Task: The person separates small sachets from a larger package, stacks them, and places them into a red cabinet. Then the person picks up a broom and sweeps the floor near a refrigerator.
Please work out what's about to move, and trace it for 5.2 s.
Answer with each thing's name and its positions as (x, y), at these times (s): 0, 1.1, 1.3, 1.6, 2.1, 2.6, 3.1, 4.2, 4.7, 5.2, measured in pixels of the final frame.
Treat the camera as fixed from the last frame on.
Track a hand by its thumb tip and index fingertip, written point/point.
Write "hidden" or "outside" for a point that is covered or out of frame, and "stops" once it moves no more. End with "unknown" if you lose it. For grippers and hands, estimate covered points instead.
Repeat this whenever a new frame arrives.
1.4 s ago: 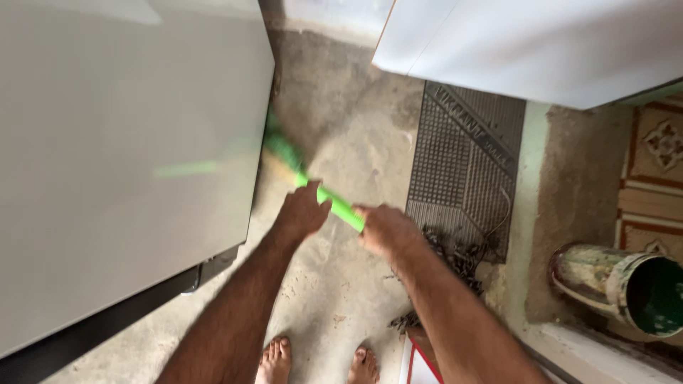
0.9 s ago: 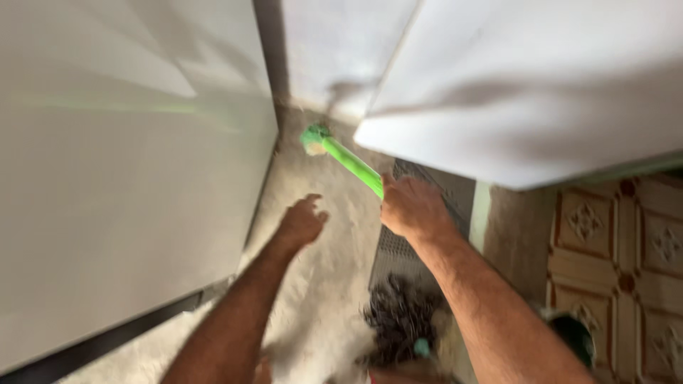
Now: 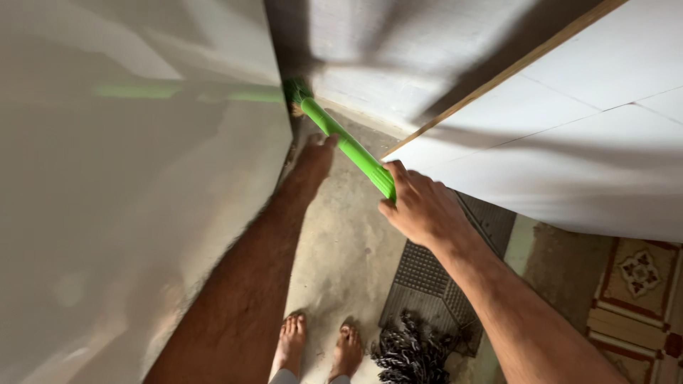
green broom: (333, 130) (349, 97) (357, 94) (341, 91) (344, 103) (336, 97) (333, 116) (337, 148) (328, 225) (391, 285)
left hand: (335, 135)/(321, 137) (342, 21)/(332, 24) (349, 16)/(345, 11) outside/(329, 8) (319, 28)/(326, 38) (317, 13)/(328, 28) (324, 67)/(328, 83) (319, 167)/(325, 172) (326, 215)/(328, 214) (325, 309)/(323, 297)
right hand: (382, 208)/(391, 173) (349, 127)/(366, 97) (347, 102)/(364, 98) (328, 119)/(338, 115) (338, 116)/(355, 114) (319, 115)/(327, 118) (317, 139)/(322, 120) (367, 169)/(371, 155) (367, 273)/(372, 252) (361, 350)/(383, 325)

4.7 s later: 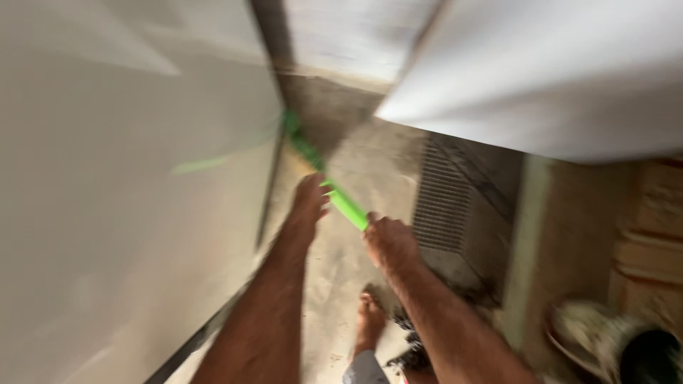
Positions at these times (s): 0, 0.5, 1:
green broom: (327, 186) (401, 242) (372, 300)
left hand: (322, 174)/(325, 176) (337, 271)/(333, 261) (304, 352)/(300, 332)
right hand: (374, 228)/(377, 206) (382, 312)/(400, 283) (367, 381)/(384, 353)

